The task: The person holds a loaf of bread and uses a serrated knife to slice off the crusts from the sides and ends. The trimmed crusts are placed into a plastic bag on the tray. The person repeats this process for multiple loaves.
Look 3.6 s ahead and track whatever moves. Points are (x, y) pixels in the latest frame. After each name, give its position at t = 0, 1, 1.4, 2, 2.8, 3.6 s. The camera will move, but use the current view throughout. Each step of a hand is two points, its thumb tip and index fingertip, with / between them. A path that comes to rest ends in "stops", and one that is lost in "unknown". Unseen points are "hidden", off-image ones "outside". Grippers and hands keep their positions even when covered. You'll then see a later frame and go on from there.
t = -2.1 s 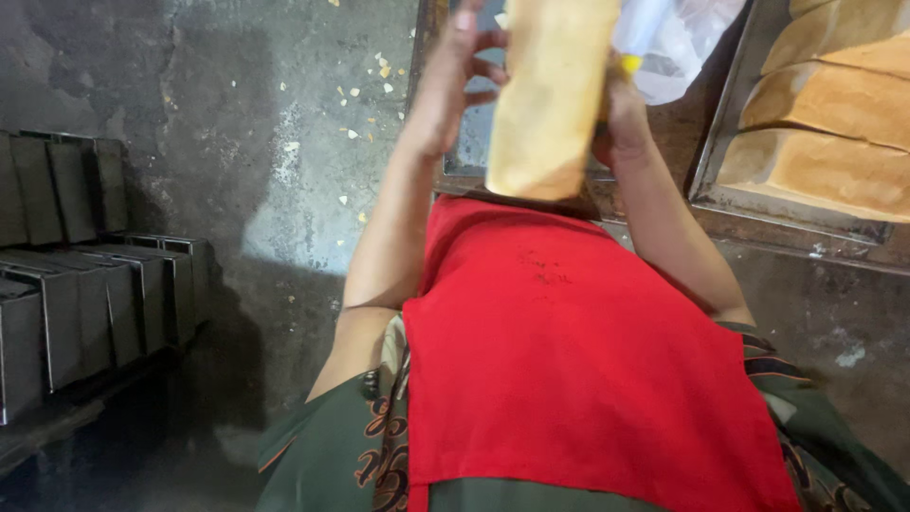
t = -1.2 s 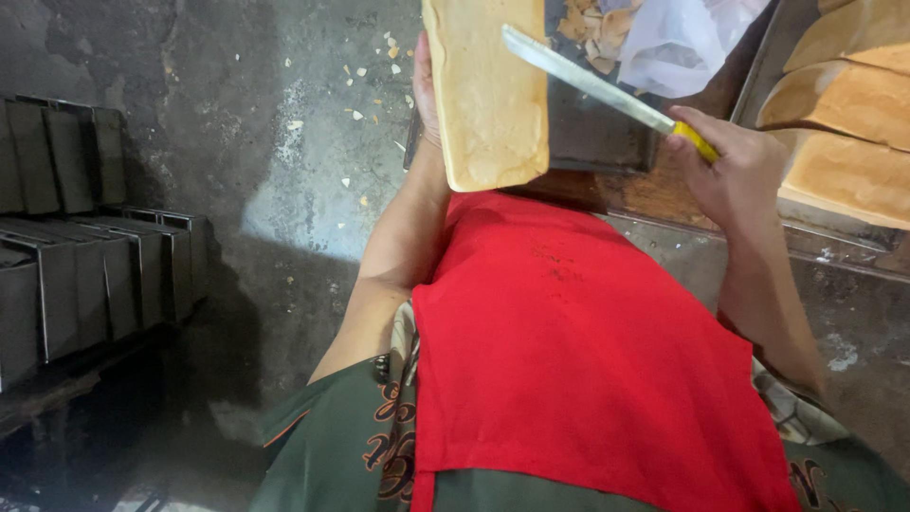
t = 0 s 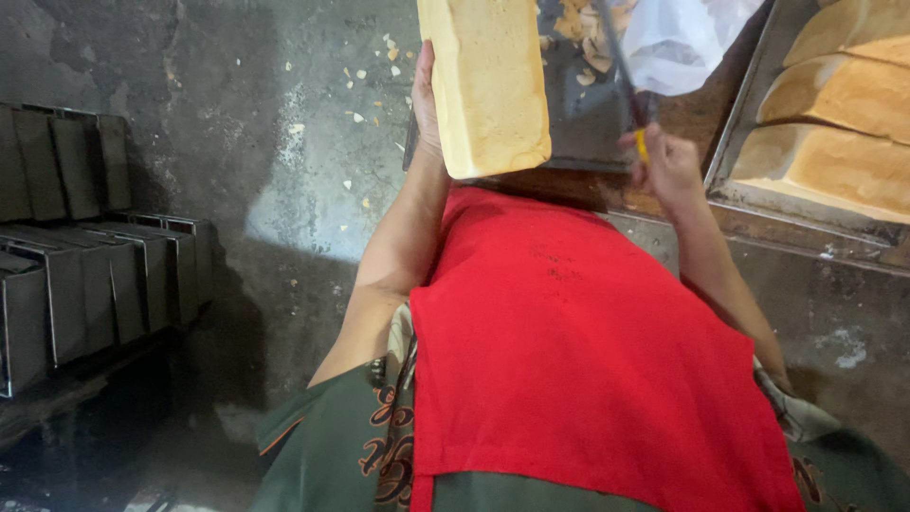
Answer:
pale rectangular bread loaf: (485, 71) (478, 75) (475, 74) (479, 74) (459, 86) (716, 116)
serrated knife with yellow and green handle: (630, 92) (597, 116) (594, 115) (624, 107) (618, 95) (531, 85)
left hand: (429, 41)/(481, 22) (425, 43)/(469, 25) (423, 43)/(469, 23) (420, 41)/(466, 17) (400, 46)/(445, 23) (640, 110)/(659, 37)
right hand: (650, 127)/(625, 146) (640, 140)/(625, 156) (636, 143)/(630, 155) (643, 140)/(634, 150) (646, 139)/(655, 131) (721, 166)/(715, 116)

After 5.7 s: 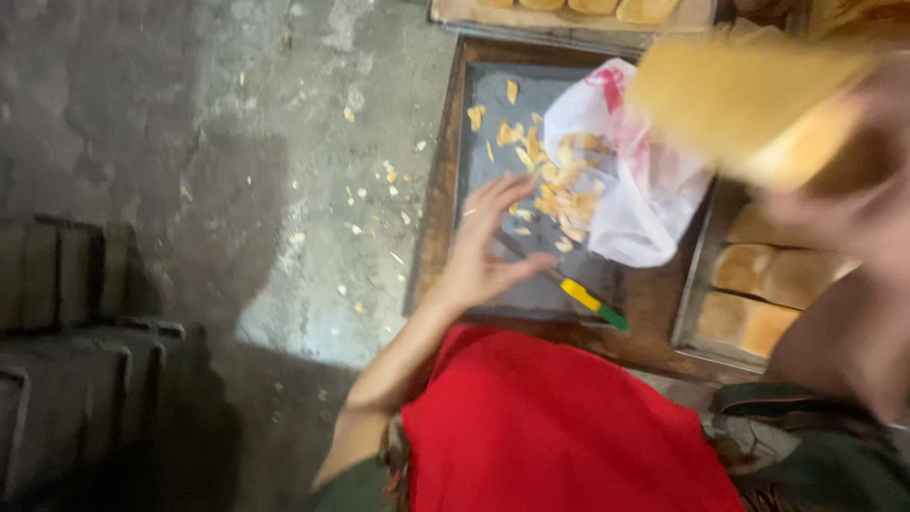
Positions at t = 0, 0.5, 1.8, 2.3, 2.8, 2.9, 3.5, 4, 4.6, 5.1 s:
golden rectangular bread loaf: (754, 111) (489, 274) (519, 290) (517, 292) (524, 292) (522, 295) (503, 280) (500, 279) (498, 277) (487, 275)
serrated knife with yellow and green handle: (552, 274) (552, 274) (527, 289) (550, 282) (534, 293) (544, 303) (542, 298) (541, 295) (544, 284) (574, 261)
left hand: (542, 264)/(517, 195) (500, 297)/(453, 227) (511, 323)/(506, 241) (509, 326)/(507, 245) (513, 324)/(517, 246) (513, 323)/(518, 248) (496, 308)/(492, 228) (491, 304)/(487, 226) (489, 300)/(487, 226) (473, 296)/(467, 219)
right hand: (748, 242)/(772, 179) (580, 286)/(584, 245) (567, 320)/(583, 309) (590, 320)/(593, 318) (570, 326)/(586, 320) (572, 325)/(589, 318) (605, 314)/(602, 316) (573, 327)/(581, 322) (578, 317)/(589, 309) (594, 291)/(589, 291)

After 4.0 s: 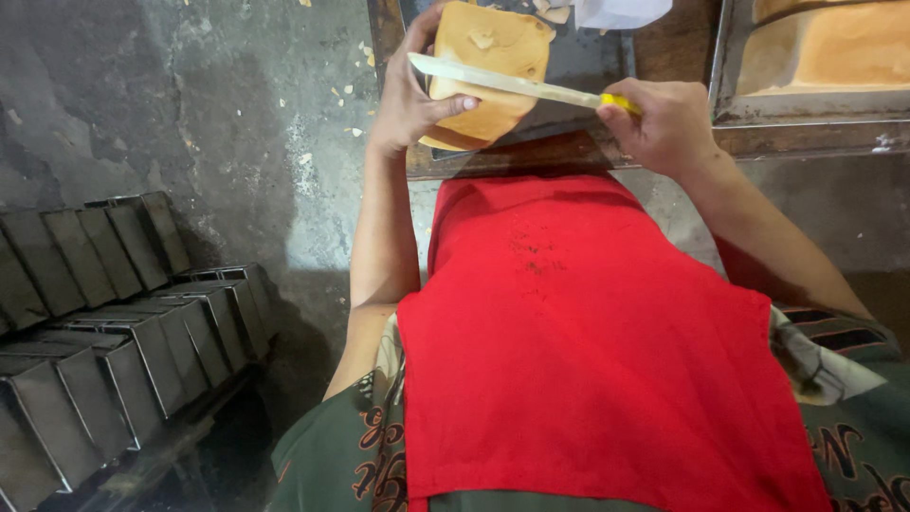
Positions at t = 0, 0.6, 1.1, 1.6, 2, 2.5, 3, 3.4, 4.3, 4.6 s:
golden rectangular bread loaf: (483, 74) (483, 75) (469, 78) (469, 75) (472, 75) (463, 79) (459, 82) (466, 84) (449, 72) (487, 40)
serrated knife with yellow and green handle: (552, 92) (554, 78) (591, 38) (522, 95) (538, 72) (552, 57) (566, 43) (536, 52) (606, 28) (604, 49)
left hand: (479, 108)/(449, 9) (478, 106)/(450, 10) (456, 108)/(425, 13) (457, 111)/(431, 11) (458, 104)/(433, 12) (449, 109)/(425, 19) (448, 113)/(421, 20) (448, 113)/(428, 21) (538, 30)/outside (424, 0)/outside
right hand: (593, 106)/(606, 103) (597, 93)/(614, 84) (618, 59)/(615, 67) (568, 101)/(579, 96) (590, 87)/(604, 77) (601, 49)/(600, 57) (604, 62)/(603, 67) (582, 70)/(593, 67) (619, 51)/(598, 83) (610, 48)/(584, 68)

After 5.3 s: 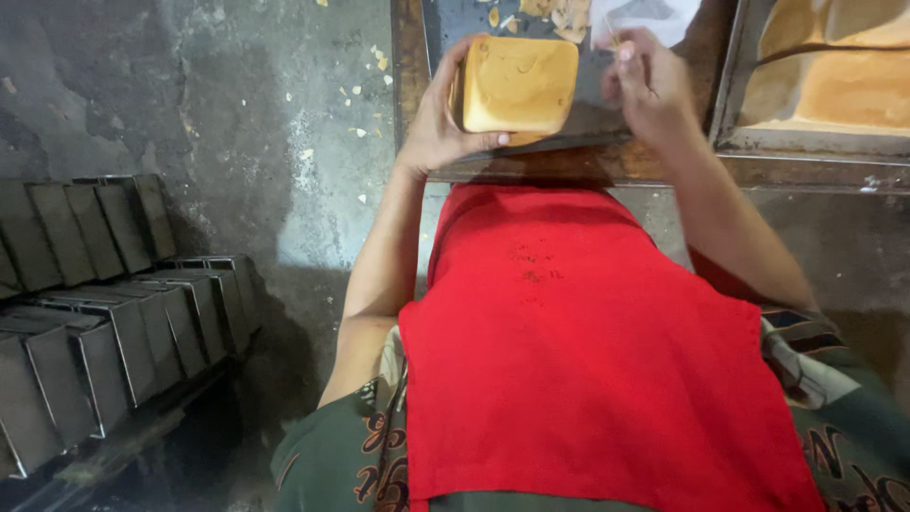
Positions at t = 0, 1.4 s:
right hand: (609, 52)/(597, 52) (602, 115)/(622, 106)

